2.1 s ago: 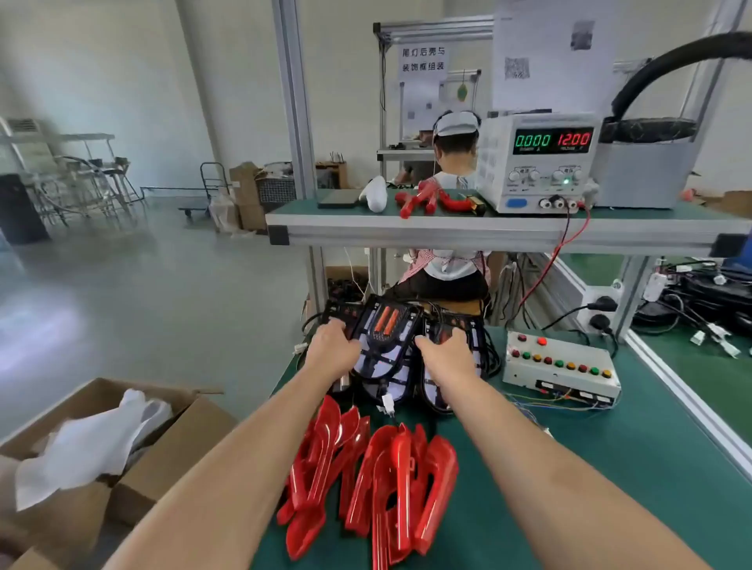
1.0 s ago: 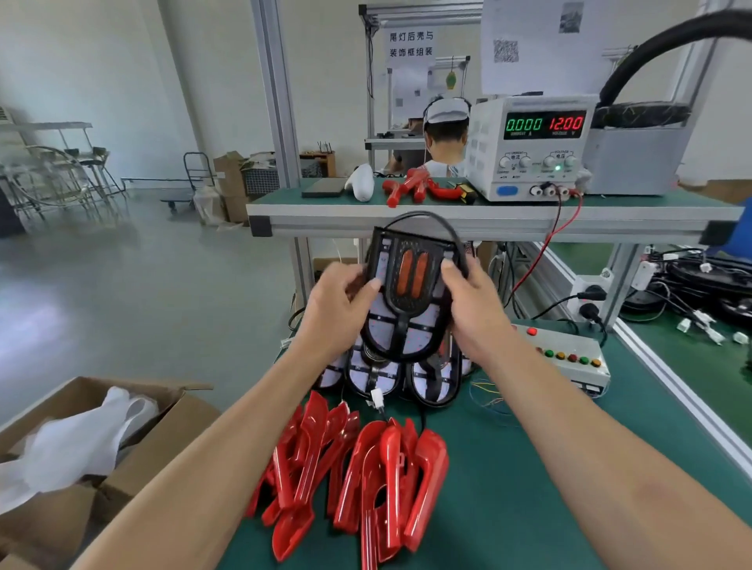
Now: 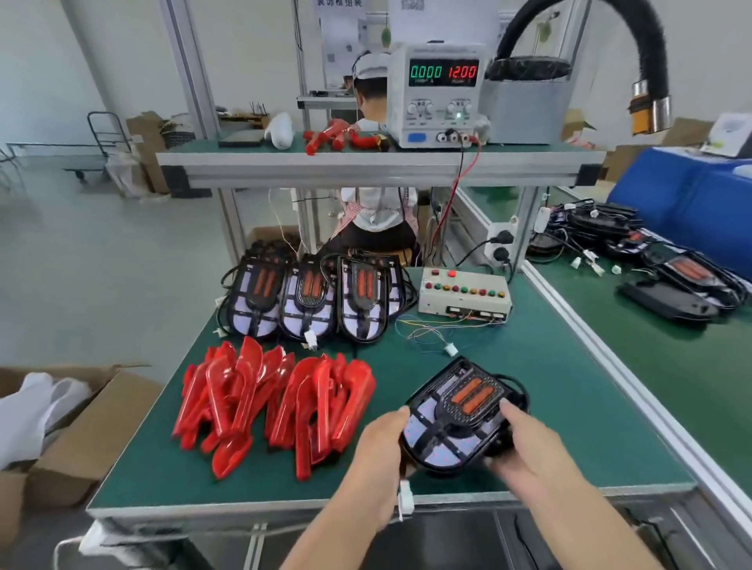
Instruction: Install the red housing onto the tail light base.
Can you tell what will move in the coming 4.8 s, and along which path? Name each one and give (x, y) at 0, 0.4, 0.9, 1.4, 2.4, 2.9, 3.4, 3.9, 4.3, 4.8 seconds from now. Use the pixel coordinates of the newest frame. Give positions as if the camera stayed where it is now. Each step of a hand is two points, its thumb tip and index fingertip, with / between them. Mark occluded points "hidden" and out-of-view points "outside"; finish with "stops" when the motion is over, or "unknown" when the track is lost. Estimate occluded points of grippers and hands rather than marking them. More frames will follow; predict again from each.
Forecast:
black tail light base with cable: (458, 415) (445, 398) (449, 404) (432, 404) (449, 407) (448, 407) (455, 410) (457, 407) (458, 399) (457, 400)
red curved plastic housing: hidden hidden hidden (336, 368) (425, 372) (419, 385) (424, 386) (431, 382) (435, 373) (434, 373)
left hand: (409, 416)/(431, 429) (390, 400)/(417, 391) (396, 385)/(392, 364) (354, 391)/(340, 396) (386, 407)/(375, 398) (402, 407)/(398, 418) (407, 386)/(398, 392) (406, 378)/(408, 398) (410, 364)/(411, 384) (408, 369)/(419, 370)
right hand: (488, 403)/(479, 398) (472, 406)/(475, 430) (490, 417)/(531, 458) (438, 391)/(460, 417) (438, 366)/(435, 356) (432, 372)/(422, 365) (435, 374)/(428, 368) (444, 374)/(431, 369) (457, 367)/(433, 361) (449, 368)/(433, 357)

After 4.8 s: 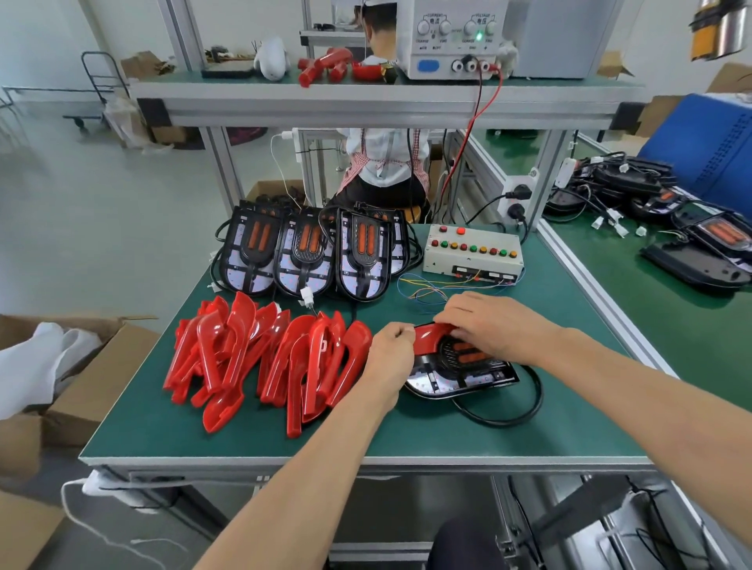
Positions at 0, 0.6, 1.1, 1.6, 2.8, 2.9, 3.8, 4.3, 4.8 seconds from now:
left hand: (407, 329)/(420, 331) (404, 327)/(417, 331) (407, 314)/(416, 332) (424, 319)/(418, 325) (405, 310)/(416, 326) (408, 313)/(414, 332) (419, 321)/(423, 322) (410, 325)/(420, 322) (409, 326)/(419, 322)
right hand: (451, 330)/(435, 319) (476, 319)/(472, 306) (470, 321)/(469, 322) (474, 322)/(471, 322) (481, 323)/(466, 315) (486, 322)/(471, 314) (423, 317)/(429, 320) (412, 318)/(429, 330) (410, 320)/(429, 331)

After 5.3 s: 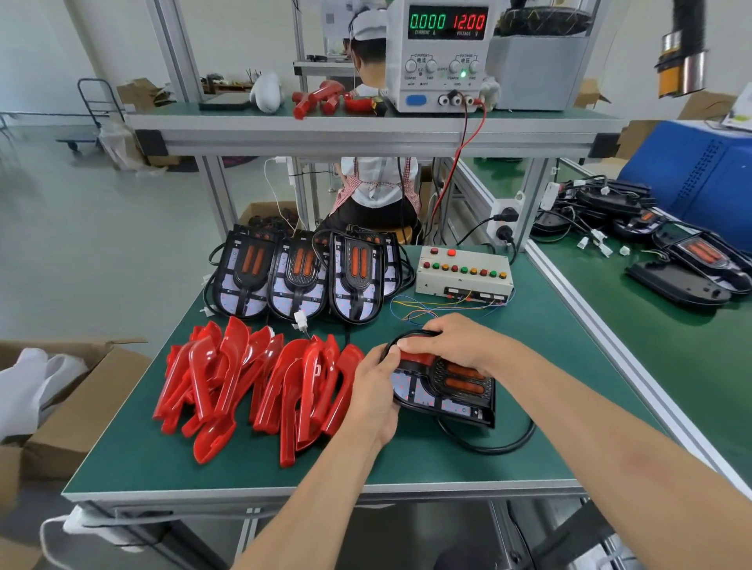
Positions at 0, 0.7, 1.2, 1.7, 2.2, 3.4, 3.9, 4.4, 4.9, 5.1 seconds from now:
black tail light base with cable: (443, 381) (444, 387) (443, 388) (453, 377) (444, 383) (436, 385) (441, 380) (453, 378) (458, 372) (460, 372)
red curved plastic housing: (421, 355) (424, 350) (435, 354) (459, 343) (446, 352) hidden (459, 356) (457, 354) (469, 349) (471, 351)
red curved plastic housing: (233, 358) (233, 358) (233, 358) (233, 358) (233, 340) (404, 310) (437, 355) (426, 375) stops
left hand: (398, 352)/(412, 345) (412, 352)/(406, 348) (408, 352)/(400, 350) (369, 341)/(376, 342) (240, 346)/(208, 334) (400, 304)/(396, 298) (404, 351)/(392, 356) (407, 345)/(414, 357) (431, 351)/(414, 336) (434, 358)/(410, 335)
right hand: (395, 343)/(424, 355) (423, 353)/(434, 364) (449, 357)/(443, 365) (476, 354)/(473, 377) (463, 358)/(481, 390) (420, 351)/(423, 354) (452, 383)/(464, 391) (436, 403)/(449, 398) (461, 422)/(463, 409) (458, 428)/(467, 407)

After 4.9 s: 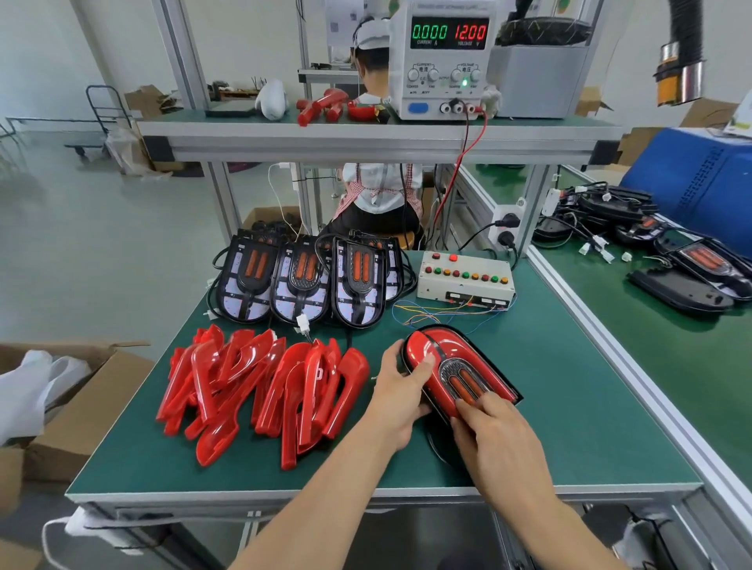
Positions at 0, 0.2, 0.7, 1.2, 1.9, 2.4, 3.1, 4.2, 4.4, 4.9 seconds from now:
black tail light base with cable: (458, 376) (460, 376) (460, 350) (447, 349) (444, 350) (446, 350) (447, 360) (464, 380) stops
red curved plastic housing: (469, 354) (471, 355) (467, 324) (455, 322) (453, 324) (456, 325) (460, 336) (489, 372) stops
red curved plastic housing: (429, 374) (430, 376) (431, 358) (419, 358) (417, 361) (420, 361) (421, 368) (441, 373) (439, 368) (443, 353)
left hand: (431, 355)/(415, 340) (434, 362)/(410, 339) (427, 343)/(405, 326) (419, 345)/(394, 325) (422, 351)/(403, 330) (425, 348)/(405, 330) (429, 355)/(410, 340) (452, 371)/(445, 332) (448, 367)/(431, 328) (435, 357)/(442, 357)
right hand: (461, 426)/(463, 413) (458, 432)/(467, 411) (474, 387)/(470, 385) (462, 388)/(453, 380) (462, 390)/(450, 379) (462, 390)/(448, 381) (455, 400)/(441, 415) (431, 327)/(428, 325) (433, 319)/(431, 321) (455, 305)/(454, 319)

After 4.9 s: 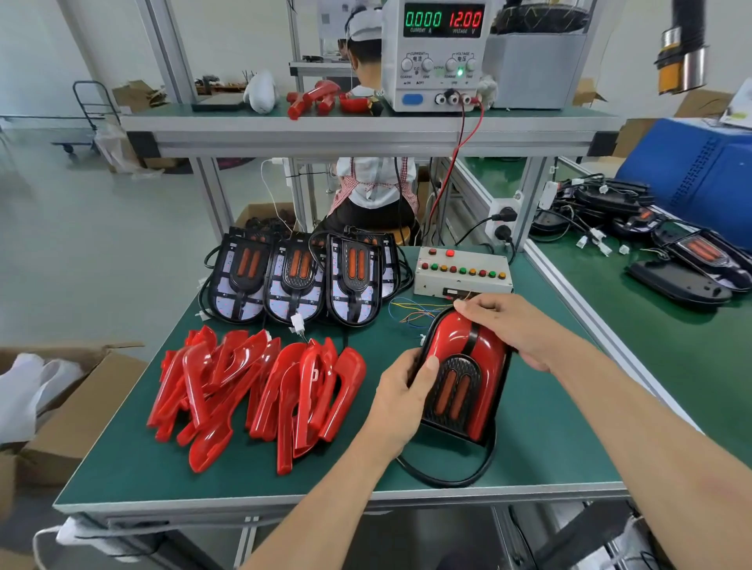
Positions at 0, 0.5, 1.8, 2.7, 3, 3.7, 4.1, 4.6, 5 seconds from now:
black tail light base with cable: (463, 376) (464, 386) (463, 389) (474, 371) (465, 358) (477, 360) (517, 384) (508, 403) (486, 401)
red curved plastic housing: (490, 371) (494, 380) (492, 382) (507, 367) (497, 351) (506, 354) (549, 384) (540, 400) (511, 391)
red curved plastic housing: (442, 351) (443, 360) (443, 363) (451, 345) (440, 335) (449, 340) (491, 361) (483, 382) (458, 392)
left hand: (433, 357)/(441, 356) (438, 363)/(447, 363) (445, 348)/(453, 361) (437, 364)/(445, 385) (433, 359)/(444, 381) (442, 371)/(458, 387) (436, 401)/(419, 378) (446, 370)/(435, 379) (457, 374)/(446, 373)
right hand: (453, 303)/(452, 316) (444, 329)/(447, 331) (451, 341)/(441, 330) (472, 306)/(469, 319) (473, 302)/(465, 308) (485, 312)/(479, 319) (536, 351)/(527, 355) (523, 365)/(518, 364) (540, 364)/(532, 373)

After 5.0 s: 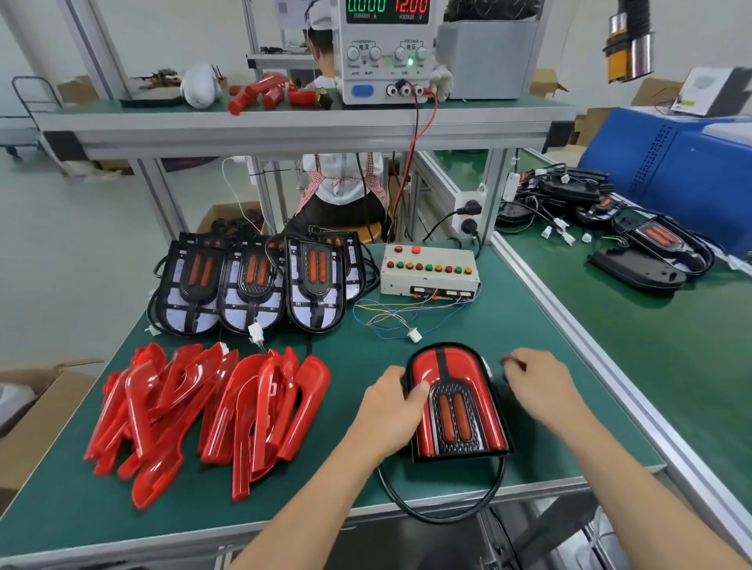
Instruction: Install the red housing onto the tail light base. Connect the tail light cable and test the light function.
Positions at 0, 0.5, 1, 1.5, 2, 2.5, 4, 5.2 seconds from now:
white test connector with colored wires: (414, 335) (414, 335) (416, 334) (432, 326) stops
left hand: (423, 377)/(412, 376) (423, 384)/(405, 378) (416, 319)/(399, 335) (428, 317)/(426, 327) (428, 317)/(431, 327) (431, 314)/(430, 323) (433, 314)/(431, 320) (438, 326)/(432, 322)
right hand: (506, 361)/(499, 369) (496, 363)/(492, 358) (451, 333)/(455, 347) (442, 335)/(445, 341) (447, 331)/(453, 333) (446, 330)/(451, 331) (444, 331)/(455, 332) (445, 334)/(458, 336)

